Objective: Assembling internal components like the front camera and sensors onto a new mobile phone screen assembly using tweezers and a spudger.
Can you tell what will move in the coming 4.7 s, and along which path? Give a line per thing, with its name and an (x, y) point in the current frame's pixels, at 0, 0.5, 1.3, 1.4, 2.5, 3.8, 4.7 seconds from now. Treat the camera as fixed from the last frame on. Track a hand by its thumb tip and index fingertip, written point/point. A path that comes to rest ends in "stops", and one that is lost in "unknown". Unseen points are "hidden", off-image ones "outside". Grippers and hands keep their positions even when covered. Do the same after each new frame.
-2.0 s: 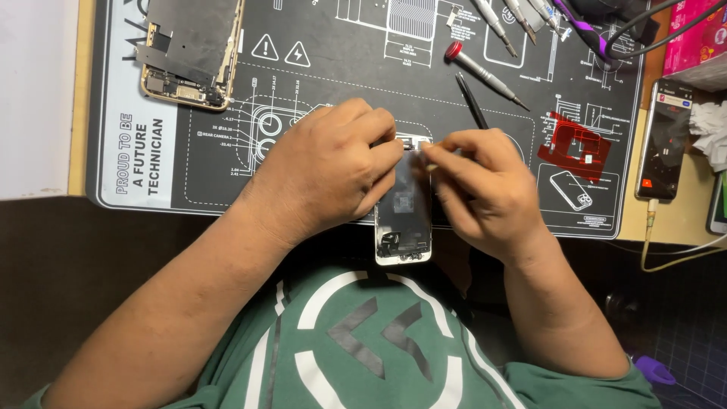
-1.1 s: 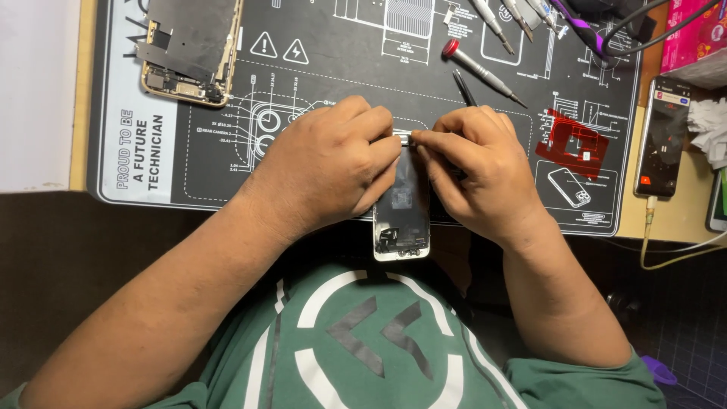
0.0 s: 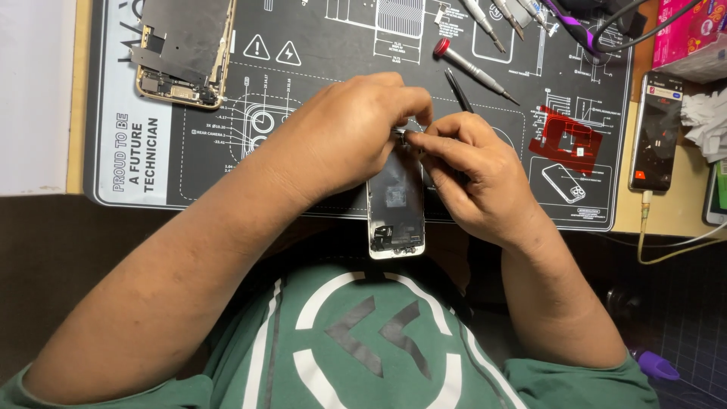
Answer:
black tweezers: (466, 105) (470, 114) (508, 130) (531, 166) (452, 161) (453, 150) (492, 143)
left hand: (391, 131)/(419, 130) (384, 132)/(402, 140) (382, 134)/(400, 140) (381, 134)/(401, 139) (383, 132)/(401, 138) (380, 130)/(400, 136) (381, 132)/(409, 105)
right hand: (433, 157)/(412, 136) (478, 124)/(480, 105) (525, 134)/(516, 116) (544, 170)/(543, 134) (443, 155)/(454, 150) (441, 151)/(441, 143) (474, 146)/(480, 134)

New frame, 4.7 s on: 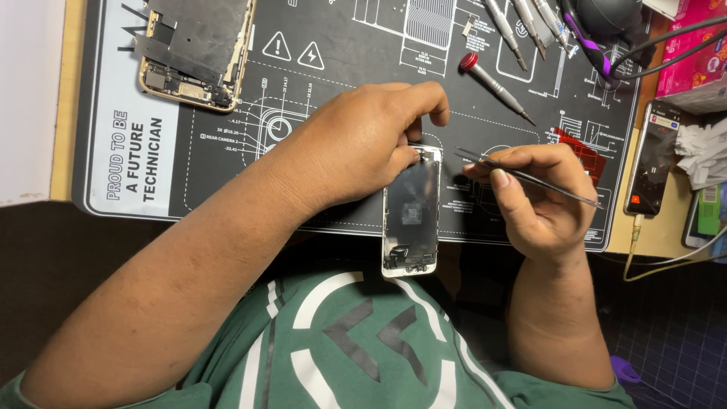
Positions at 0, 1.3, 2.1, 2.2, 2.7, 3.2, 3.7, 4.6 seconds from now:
black tweezers: (527, 178) (447, 206) (443, 208) (433, 211) (465, 210) (521, 164) (504, 125) (504, 125)
left hand: (404, 150)/(436, 126) (407, 149)/(414, 154) (408, 164)/(399, 171) (408, 159)/(400, 171) (389, 163)/(395, 196) (424, 161)/(404, 176) (427, 165)/(404, 178) (419, 183)/(408, 163)
right hand: (499, 173)/(507, 162) (459, 183)/(430, 153) (448, 188)/(431, 156) (443, 178)/(429, 155) (466, 184)/(453, 156) (518, 166)/(515, 150) (455, 168)/(437, 157) (442, 169)/(428, 155)

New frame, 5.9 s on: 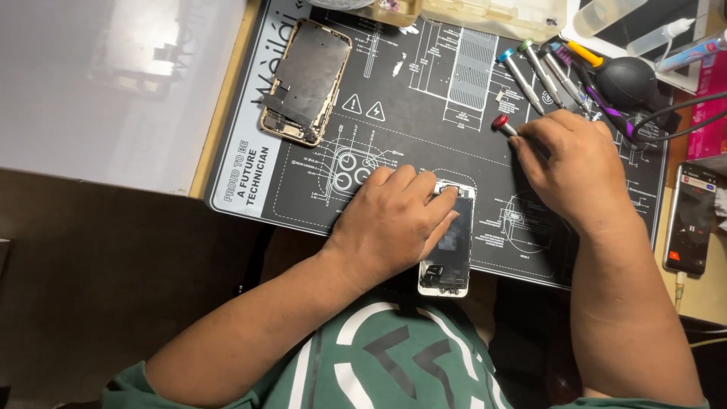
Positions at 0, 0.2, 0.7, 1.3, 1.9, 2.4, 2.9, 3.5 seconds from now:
red-capped silver screwdriver: (523, 139) (547, 131) (554, 140) (556, 140) (548, 140) (548, 142) (548, 143) (555, 149)
left hand: (451, 211)/(437, 204) (453, 212)/(438, 203) (454, 212)/(442, 201) (457, 212)/(454, 195) (455, 209)/(449, 198) (452, 212)/(451, 195) (453, 216)/(447, 199) (323, 114)/(274, 56)
right hand: (516, 140)/(523, 139) (539, 130)/(547, 126) (549, 142)/(554, 140) (549, 138)/(555, 139) (545, 142)/(550, 127) (544, 138)/(547, 123) (536, 164)/(538, 140) (568, 215)/(575, 199)

